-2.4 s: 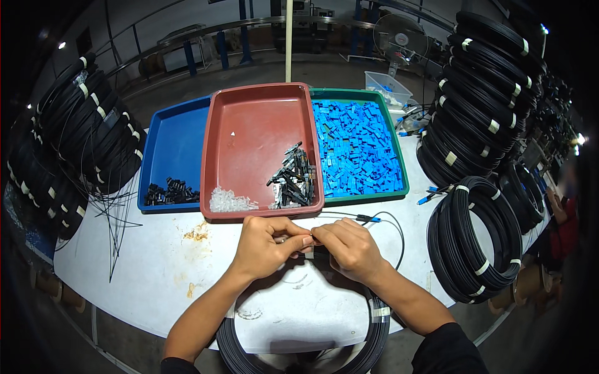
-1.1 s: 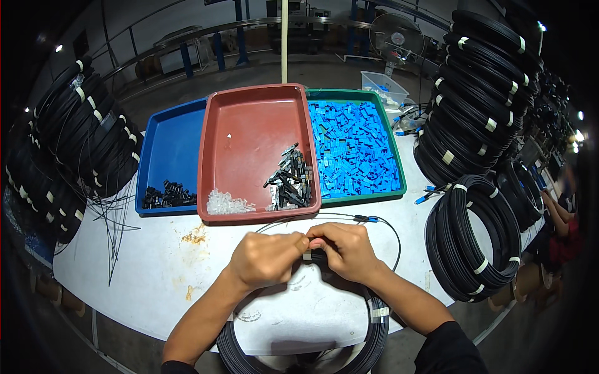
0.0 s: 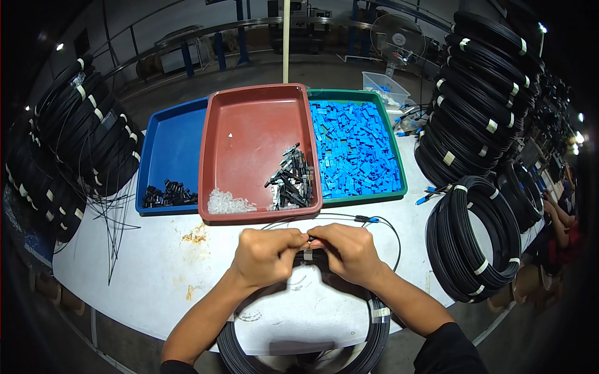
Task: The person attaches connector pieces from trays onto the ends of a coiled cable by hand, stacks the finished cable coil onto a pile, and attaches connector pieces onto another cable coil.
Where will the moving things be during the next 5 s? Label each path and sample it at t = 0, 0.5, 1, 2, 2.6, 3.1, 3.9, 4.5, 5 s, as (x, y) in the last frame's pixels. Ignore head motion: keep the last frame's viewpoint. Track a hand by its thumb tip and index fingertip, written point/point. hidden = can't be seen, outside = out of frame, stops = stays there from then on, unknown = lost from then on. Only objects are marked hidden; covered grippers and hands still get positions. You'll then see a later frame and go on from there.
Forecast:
black connector body: (311, 238) hidden hidden hidden hidden hidden hidden (312, 240) (319, 230)
left hand: (301, 242)/(303, 239) (299, 248)/(303, 243) (295, 249)/(297, 252) (297, 249)/(306, 249) (299, 249)/(301, 249) (297, 247)/(305, 245) (307, 243)/(306, 238) (301, 242)/(305, 238) (300, 241)/(309, 229)
right hand: (316, 242)/(313, 234) (314, 241)/(311, 234) (311, 246)/(306, 240) (314, 246)/(309, 241) (312, 244)/(311, 241) (316, 243)/(311, 238) (328, 246)/(319, 233) (322, 246)/(317, 234) (322, 238)/(320, 226)

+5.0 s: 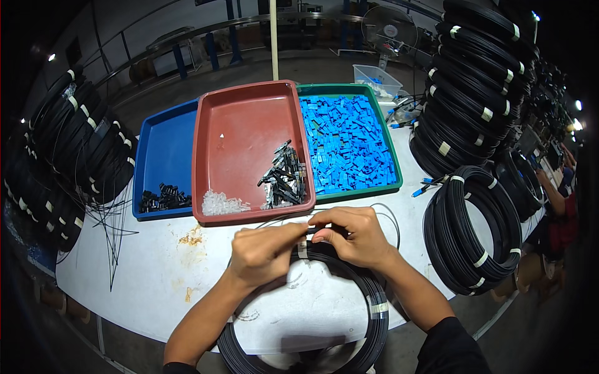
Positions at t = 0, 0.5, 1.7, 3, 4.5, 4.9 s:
black connector body: (312, 227) (300, 226) (294, 236) (303, 235) (306, 243) (303, 245)
left hand: (293, 239)/(301, 227) (285, 233)/(283, 204) (288, 239)/(289, 212) (247, 208)/(245, 196) (232, 203)/(239, 198) (221, 195)/(222, 191)
right hand: (315, 235)/(312, 223) (326, 230)/(309, 213) (320, 245)/(300, 232) (320, 240)/(307, 230) (326, 248)/(309, 240) (323, 248)/(308, 240)

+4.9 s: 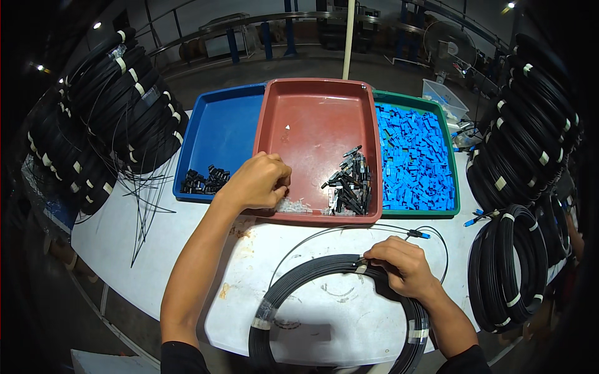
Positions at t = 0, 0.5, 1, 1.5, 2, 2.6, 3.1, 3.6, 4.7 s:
black connector body: (361, 259) (368, 243) (367, 244) (362, 250) (361, 252) (359, 257) (356, 259) (354, 257) (406, 204)
small clear plastic cap: hidden (326, 197) (343, 231) (351, 251) (353, 252) (352, 257) hidden hidden hidden
left hand: (280, 190)/(282, 186) (320, 202)/(321, 194) (336, 238)/(336, 230) (344, 252)/(345, 246) (345, 255)/(348, 248) (343, 261)/(347, 255) (337, 257)/(348, 252) (336, 251)/(346, 249) (359, 210)/(360, 200)
right hand: (380, 264)/(369, 255) (378, 248)/(376, 241) (378, 250)/(376, 242) (379, 256)/(371, 245) (380, 258)/(371, 246) (376, 264)/(368, 251) (367, 264)/(368, 253) (367, 263)/(366, 254) (412, 213)/(412, 208)

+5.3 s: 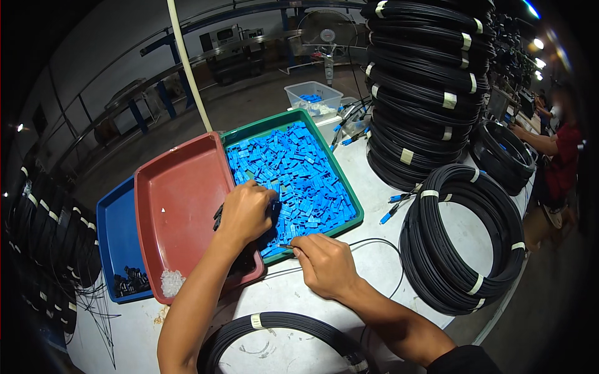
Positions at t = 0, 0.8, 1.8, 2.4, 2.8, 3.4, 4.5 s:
black cable coil: (285, 359) (287, 359) (280, 372) outside stops
black connector body: (286, 246) (288, 248) (272, 262) (257, 308) (252, 313) (251, 320) (250, 320)
blue connector housing: hidden hidden (213, 265) (231, 309) (242, 317) (246, 321) (246, 320)
left hand: (267, 211)/(273, 200) (281, 203)/(285, 195) (215, 270)/(211, 257) (226, 311)/(228, 303) (241, 320)/(240, 312) (242, 322)/(242, 316) (241, 323)/(241, 318)
right hand: (298, 251)/(296, 246) (298, 253)/(296, 247) (283, 267)/(281, 260) (269, 309)/(263, 300) (276, 317)/(254, 312) (264, 329)/(254, 320) (263, 332)/(253, 321)

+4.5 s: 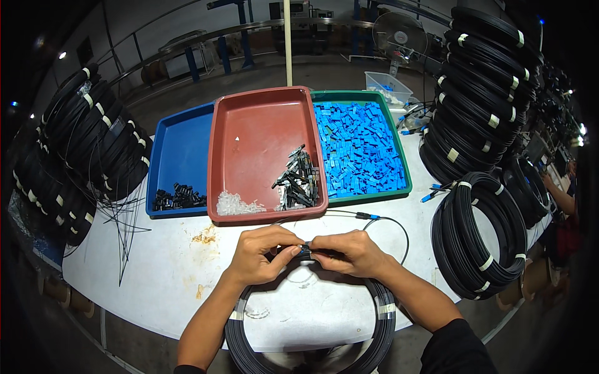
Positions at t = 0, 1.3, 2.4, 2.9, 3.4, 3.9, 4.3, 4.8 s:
blue connector housing: (303, 246) (296, 236) (297, 243) (296, 251) (297, 256) (301, 252) (300, 251) (302, 244)
left hand: (297, 248)/(300, 243) (292, 242)/(291, 213) (297, 250)/(297, 232) (295, 256)/(296, 245) (301, 260)/(295, 254) (311, 256)/(304, 250) (309, 254)/(303, 248) (311, 249)/(304, 246)
right hand: (316, 260)/(311, 247) (324, 239)/(326, 231) (320, 246)/(324, 235) (321, 250)/(324, 241) (318, 252)/(322, 245) (317, 250)/(321, 245) (318, 248)/(322, 243) (319, 244)/(324, 239)

